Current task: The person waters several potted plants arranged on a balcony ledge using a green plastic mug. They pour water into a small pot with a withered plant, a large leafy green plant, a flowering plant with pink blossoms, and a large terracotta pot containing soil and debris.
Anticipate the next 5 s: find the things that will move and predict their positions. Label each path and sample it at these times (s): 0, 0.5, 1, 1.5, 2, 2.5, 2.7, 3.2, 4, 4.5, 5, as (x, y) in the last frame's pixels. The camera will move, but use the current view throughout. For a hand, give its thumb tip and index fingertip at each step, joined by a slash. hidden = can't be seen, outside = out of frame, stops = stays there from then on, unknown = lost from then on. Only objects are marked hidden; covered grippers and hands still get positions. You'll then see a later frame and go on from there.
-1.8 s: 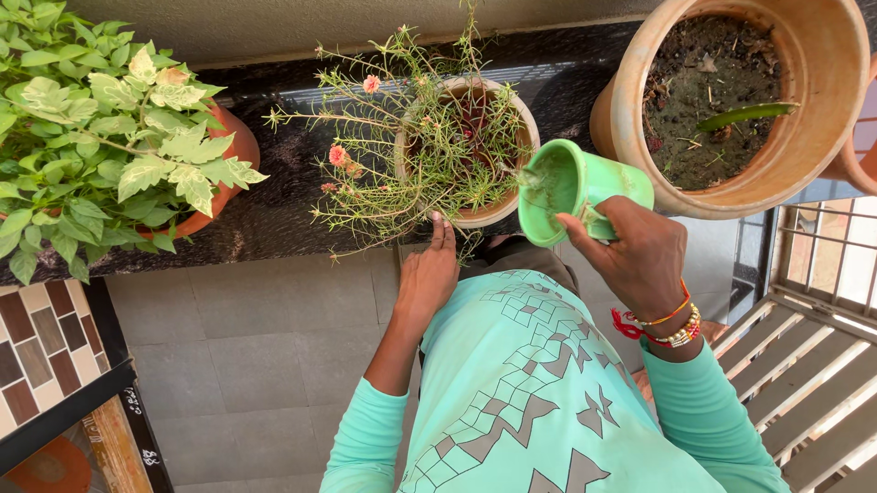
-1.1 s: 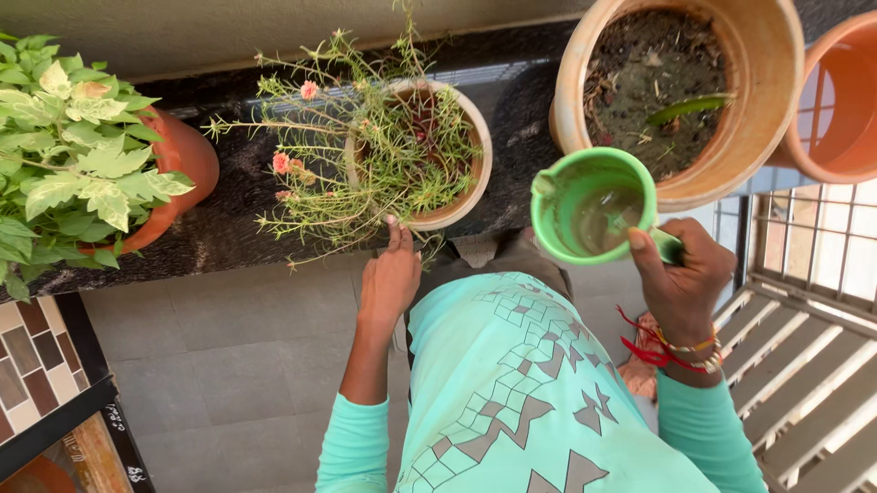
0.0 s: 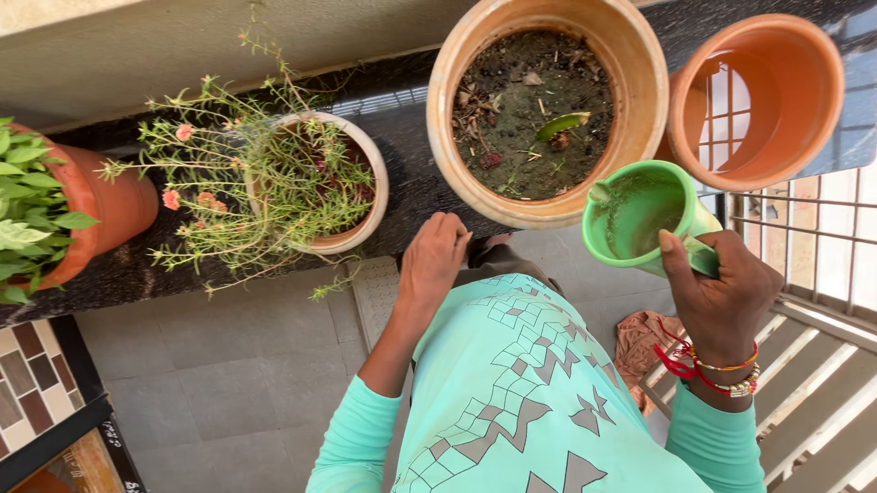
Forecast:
green plastic mug: (648, 218) (659, 198) (658, 193) (667, 185) (681, 167) stops
left hand: (468, 235)/(457, 233) (482, 235)/(469, 235) (475, 216)/(466, 212) (481, 217)/(466, 213) (488, 222)/(435, 169) (503, 239)/(439, 171) stops
right hand: (664, 235)/(692, 256) (660, 222)/(693, 235) (658, 220)/(692, 228) (666, 210)/(700, 214) (687, 193)/(721, 201) (677, 194)/(718, 204) (675, 194)/(715, 206) (671, 195)/(711, 205) (693, 196)/(727, 207) (679, 195)/(719, 207) (683, 195)/(723, 206)

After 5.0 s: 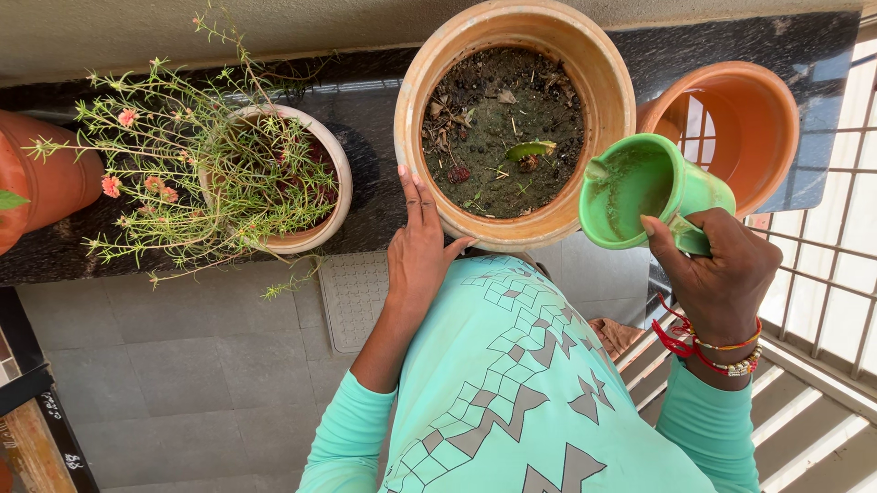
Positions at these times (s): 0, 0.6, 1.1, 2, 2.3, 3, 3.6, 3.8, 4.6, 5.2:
right hand: (646, 221)/(683, 236) (648, 224)/(679, 232) (640, 224)/(679, 233) (654, 224)/(692, 235) (636, 229)/(676, 230) (638, 232)/(678, 231) (652, 240)/(685, 247) (656, 237)/(692, 245) (647, 238)/(686, 245) (647, 238)/(685, 241)

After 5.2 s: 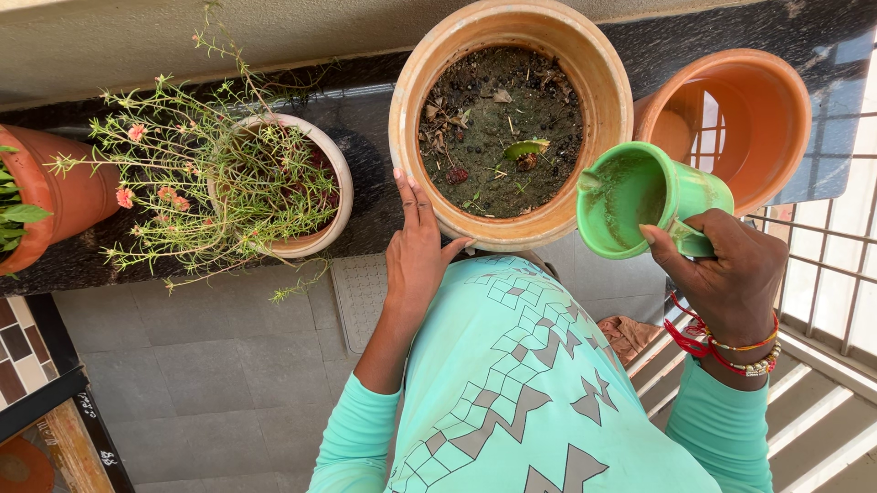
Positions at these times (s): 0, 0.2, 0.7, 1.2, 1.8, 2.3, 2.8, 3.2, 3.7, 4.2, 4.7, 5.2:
green plastic mug: (648, 200) (647, 200) (646, 198) (644, 200) (649, 193) (668, 181) (672, 151) (677, 153) (673, 145) (674, 111) (673, 94) (659, 96)
right hand: (644, 236)/(684, 238) (643, 235)/(683, 233) (630, 234)/(669, 227) (635, 235)/(675, 233) (633, 230)/(672, 225) (666, 217)/(704, 225) (688, 185)/(718, 197) (699, 182)/(729, 201) (701, 164)/(733, 188) (701, 118)/(750, 152) (709, 100)/(730, 99) (679, 97)/(714, 110)

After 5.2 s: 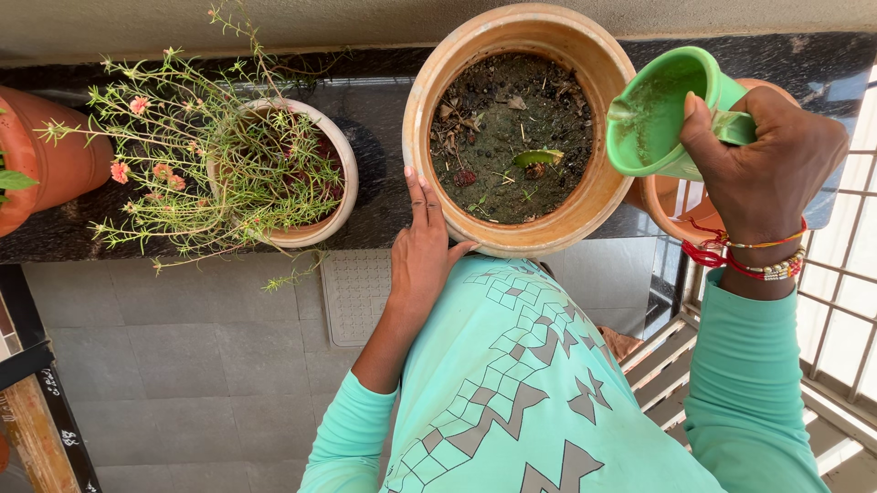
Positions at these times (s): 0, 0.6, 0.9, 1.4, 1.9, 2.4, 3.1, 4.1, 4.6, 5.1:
green plastic mug: (674, 115) (693, 149) (671, 197) (627, 219) (634, 236) (564, 226) (581, 216) (617, 169) (688, 113) (667, 71)
right hand: (695, 118)/(727, 133) (749, 154)/(763, 196) (693, 209)/(717, 237) (666, 221)/(688, 258) (656, 244)/(685, 271) (556, 245)/(602, 257) (567, 237)/(618, 253) (649, 181)/(682, 214) (736, 123)/(757, 152) (692, 75)/(737, 106)

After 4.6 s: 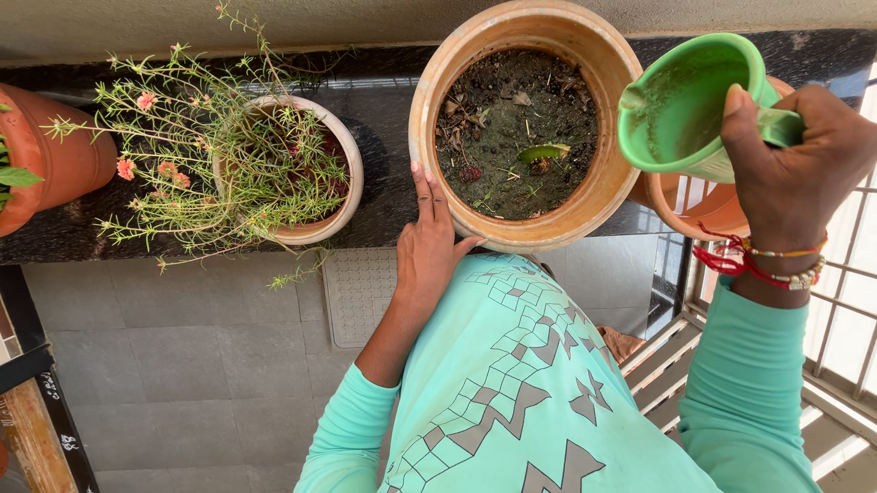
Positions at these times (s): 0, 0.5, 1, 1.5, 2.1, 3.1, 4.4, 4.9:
green plastic mug: (697, 108) (677, 67) (679, 67) (656, 52) (677, 76) (693, 118) (656, 226) (660, 226)
right hand: (746, 118)/(766, 146) (702, 71)/(746, 101) (707, 66)/(750, 99) (699, 36)/(737, 74) (693, 77)/(734, 106) (726, 127)/(749, 150) (678, 237)/(698, 254) (660, 240)/(693, 268)

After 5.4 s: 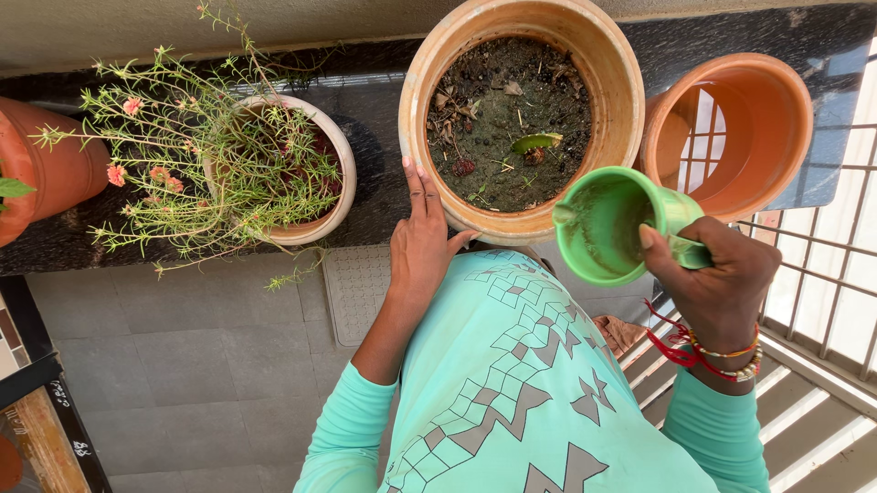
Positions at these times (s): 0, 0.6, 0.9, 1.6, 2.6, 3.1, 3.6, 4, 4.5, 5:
green plastic mug: (625, 226) (689, 105) (648, 55) (655, 48) (674, 59) (643, 48) (687, 60) (698, 60) (702, 135) (682, 196)
right hand: (645, 234)/(673, 255) (722, 116)/(750, 141) (666, 52)/(720, 84) (675, 49)/(722, 72) (690, 62)/(724, 82) (682, 40)/(727, 73) (710, 63)/(761, 95) (731, 65)/(764, 97) (730, 149)/(762, 185) (712, 211)/(741, 239)

